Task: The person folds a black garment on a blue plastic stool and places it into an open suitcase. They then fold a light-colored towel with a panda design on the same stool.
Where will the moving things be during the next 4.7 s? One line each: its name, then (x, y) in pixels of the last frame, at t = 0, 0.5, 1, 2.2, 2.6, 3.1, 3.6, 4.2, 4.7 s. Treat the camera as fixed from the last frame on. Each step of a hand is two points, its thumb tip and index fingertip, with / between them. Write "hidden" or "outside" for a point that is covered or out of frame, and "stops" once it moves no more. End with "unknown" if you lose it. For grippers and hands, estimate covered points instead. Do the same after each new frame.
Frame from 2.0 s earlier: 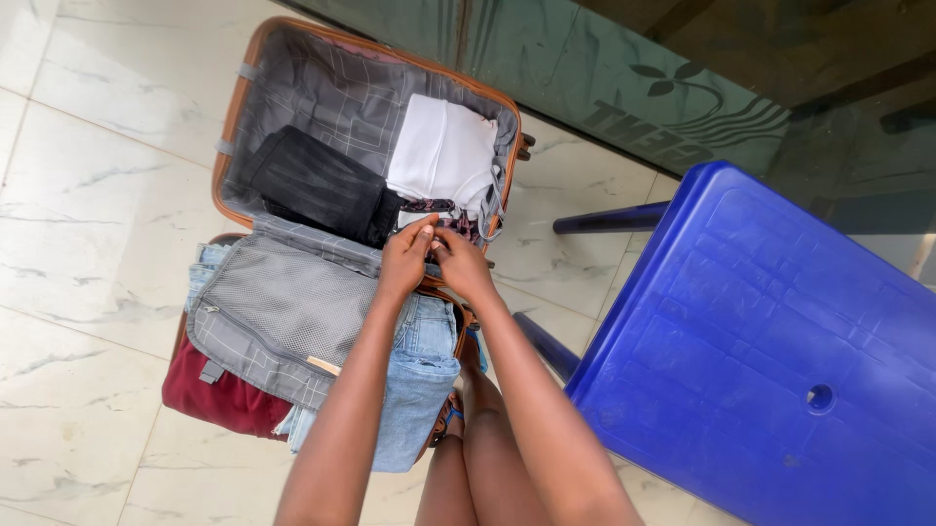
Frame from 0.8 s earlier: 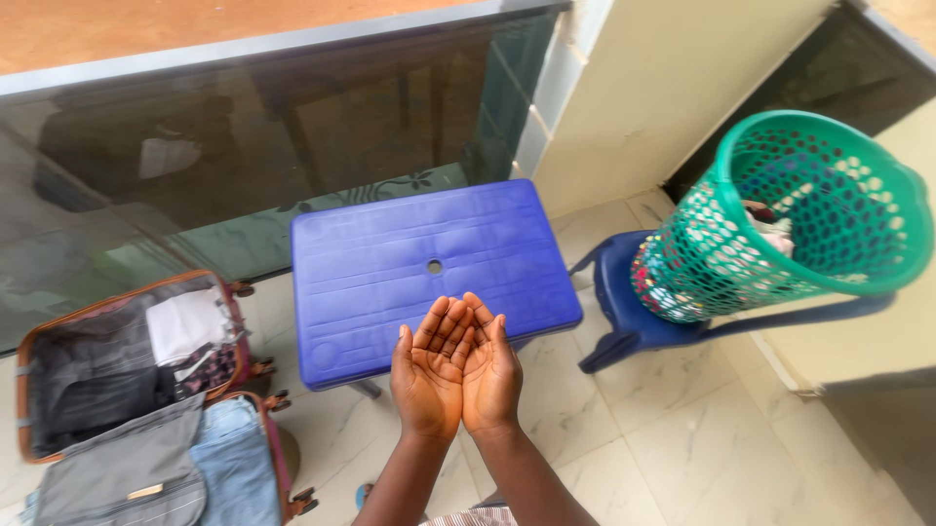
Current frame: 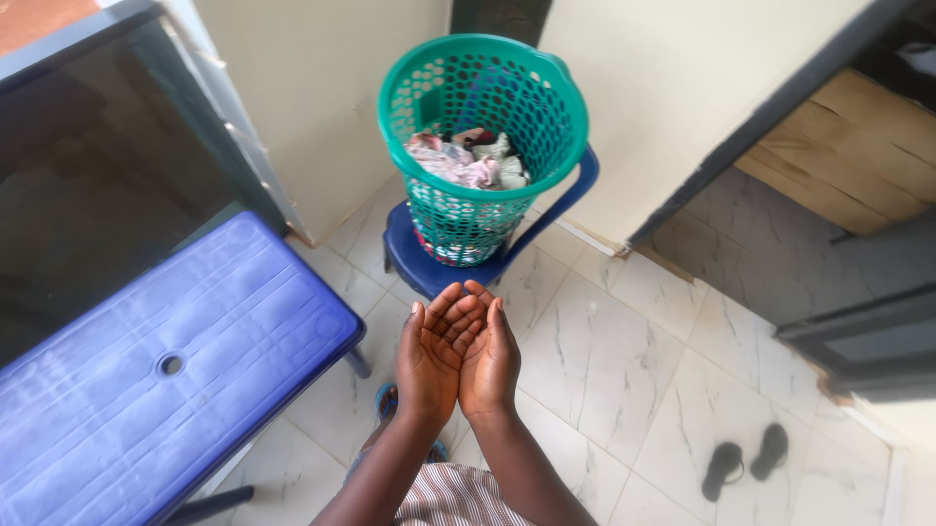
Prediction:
black T-shirt: hidden hidden (464, 51) (464, 51) (482, 44) (473, 91) (483, 27) outside outside
left hand: (412, 305)/(458, 290) (477, 197)/(514, 200) (431, 120)/(462, 126) (455, 134)/(457, 140) (475, 152)/(457, 136) (472, 166)/(465, 161) (460, 116)/(477, 142) (515, 87)/(515, 65) outside
right hand: (504, 303)/(469, 287) (546, 205)/(519, 193) (524, 129)/(505, 123) (492, 167)/(485, 164) (477, 115)/(475, 112) (473, 173)/(468, 171) (467, 120)/(467, 115) (510, 54)/(519, 44) (498, 122)/(500, 106)

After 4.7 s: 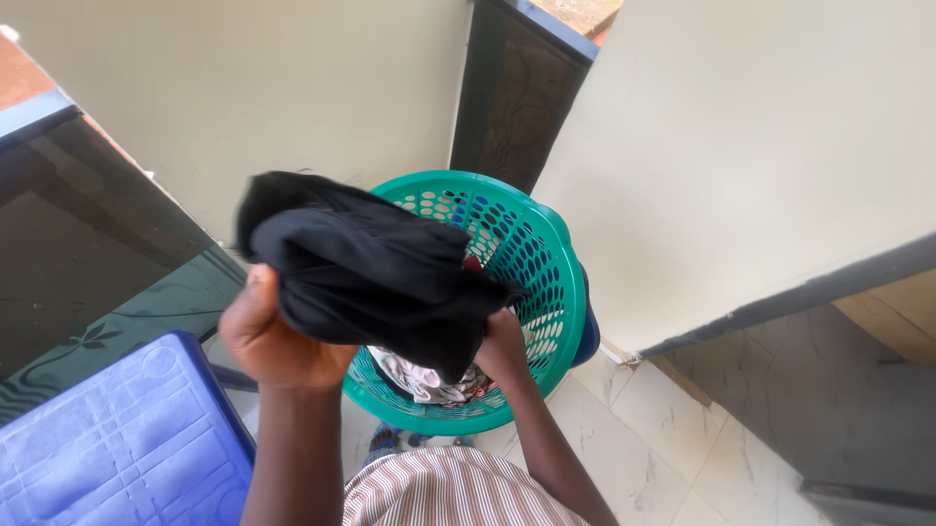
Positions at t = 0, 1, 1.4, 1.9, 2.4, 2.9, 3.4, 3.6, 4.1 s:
black T-shirt: (377, 273) outside outside outside outside outside outside outside outside
left hand: (265, 266)/(306, 227) (118, 482)/(134, 469) outside outside/(79, 519) (74, 506)/(106, 490) (99, 468)/(123, 452) (107, 491)/(110, 482) (80, 516)/(98, 508) outside
right hand: (458, 317)/(466, 293) (235, 380)/(213, 392) (3, 437)/outside outside/(42, 515) (95, 483)/(107, 479) (169, 460)/(157, 465) (195, 441)/(193, 442) (197, 464)/(182, 469) (151, 458)/(141, 444)

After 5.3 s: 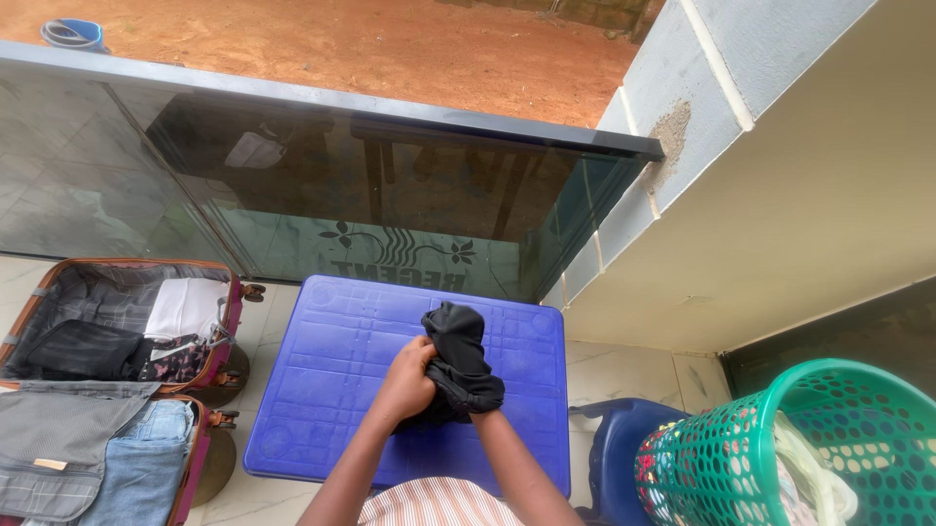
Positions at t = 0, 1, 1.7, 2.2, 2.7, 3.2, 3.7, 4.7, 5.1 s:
black T-shirt: (458, 368) (481, 411) (477, 403) (491, 399) (434, 360) (388, 369) (437, 366) (450, 402) (467, 315)
left hand: (441, 375)/(449, 341) (471, 417)/(479, 377) (427, 426)/(436, 402) (465, 384)/(471, 366) (275, 338)/(297, 333) (457, 370)/(482, 378) (333, 348)/(336, 348) (427, 381)/(433, 361) (325, 294)/(330, 284)
right hand: (426, 360)/(433, 326) (452, 361)/(460, 326) (468, 344)/(474, 317) (482, 314)/(471, 293) (617, 321)/(605, 315) (450, 364)/(428, 359) (586, 340)/(561, 326) (440, 372)/(442, 365) (665, 268)/(657, 278)

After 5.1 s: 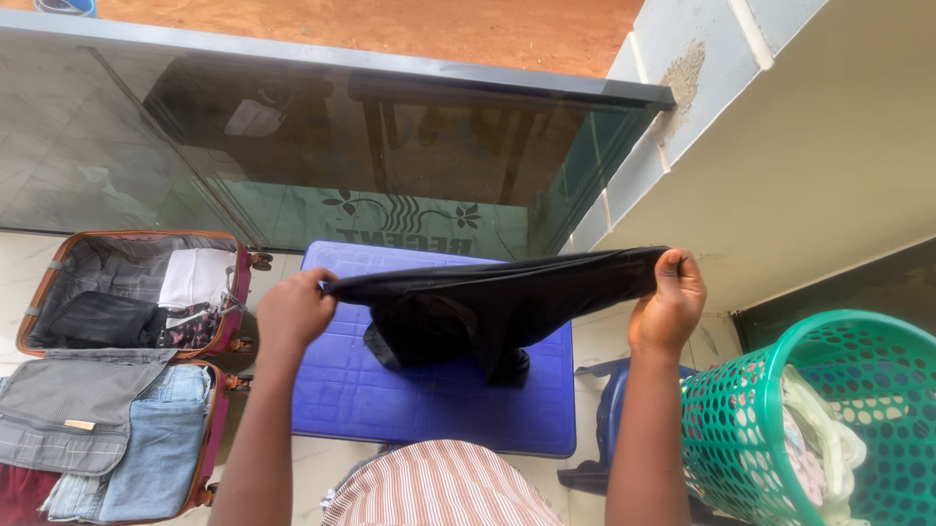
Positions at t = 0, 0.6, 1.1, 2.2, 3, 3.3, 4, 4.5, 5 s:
black T-shirt: (468, 307) (437, 330) (433, 320) (437, 381) (431, 375) (435, 382) (421, 423) (431, 411) (384, 248)
left hand: (328, 292)/(332, 283) (338, 330)/(345, 316) (291, 257)/(288, 249) (382, 373)/(372, 337) (328, 347)/(323, 343) (306, 350)/(307, 334) (323, 422)/(288, 438) (314, 339)/(282, 320) (280, 228)/(248, 193)
right hand: (666, 250)/(658, 260) (702, 265)/(689, 264) (610, 294)/(630, 295) (504, 368)/(517, 377) (523, 394)/(528, 398) (587, 397)/(577, 393) (565, 436)/(574, 426) (547, 366)/(545, 354) (604, 281)/(605, 265)

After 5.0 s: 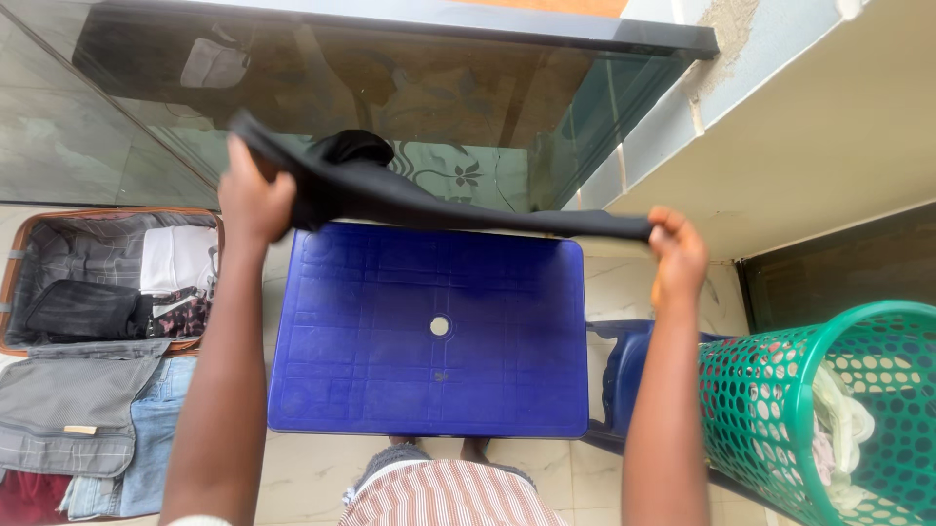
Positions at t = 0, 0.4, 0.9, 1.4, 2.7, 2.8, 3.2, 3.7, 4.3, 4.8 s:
black T-shirt: (402, 197) (445, 291) (449, 300) (449, 309) (451, 267) (453, 267) (448, 258) (437, 296) (419, 310) (403, 303)
left hand: (281, 174)/(239, 132) (318, 350)/(277, 356) (300, 395)/(293, 395) (303, 378)/(298, 380) (292, 277)/(308, 280) (299, 263)/(314, 266) (312, 307)/(308, 322) (281, 352)/(279, 358) (308, 335)/(312, 326) (298, 352)/(290, 334)
right hand: (654, 235)/(657, 216) (592, 382)/(595, 367) (583, 404)/(592, 392) (581, 410)/(587, 417) (601, 328)/(606, 327) (601, 321)/(603, 322) (574, 328)/(583, 338) (576, 375)/(584, 375) (364, 347)/(360, 328) (311, 367)/(331, 357)

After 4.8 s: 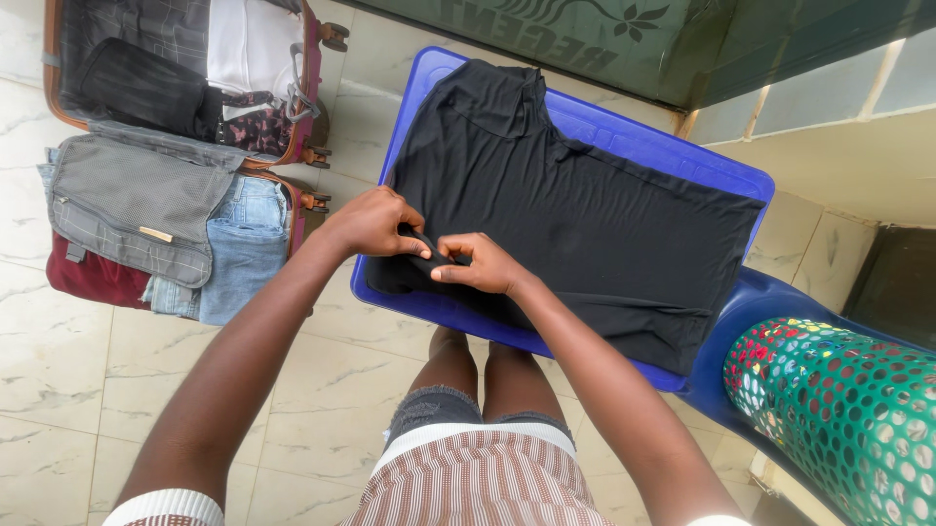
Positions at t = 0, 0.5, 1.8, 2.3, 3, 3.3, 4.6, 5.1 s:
black T-shirt: (559, 226) (562, 221) (548, 257) (538, 252) (552, 259) (555, 257) (542, 264) (564, 243)
left hand: (424, 258)/(413, 231) (416, 198)/(411, 189) (327, 142)/(320, 144) (420, 238)/(388, 216) (587, 295)/(594, 286) (592, 299)/(595, 290) (601, 323)/(597, 312) (479, 263)/(468, 242)
right hand: (434, 277)/(452, 266) (457, 238)/(464, 213) (674, 343)/(701, 326) (640, 327)/(646, 318) (611, 325)/(616, 321) (610, 324)/(615, 320) (584, 339)/(595, 334) (809, 327)/(808, 324)

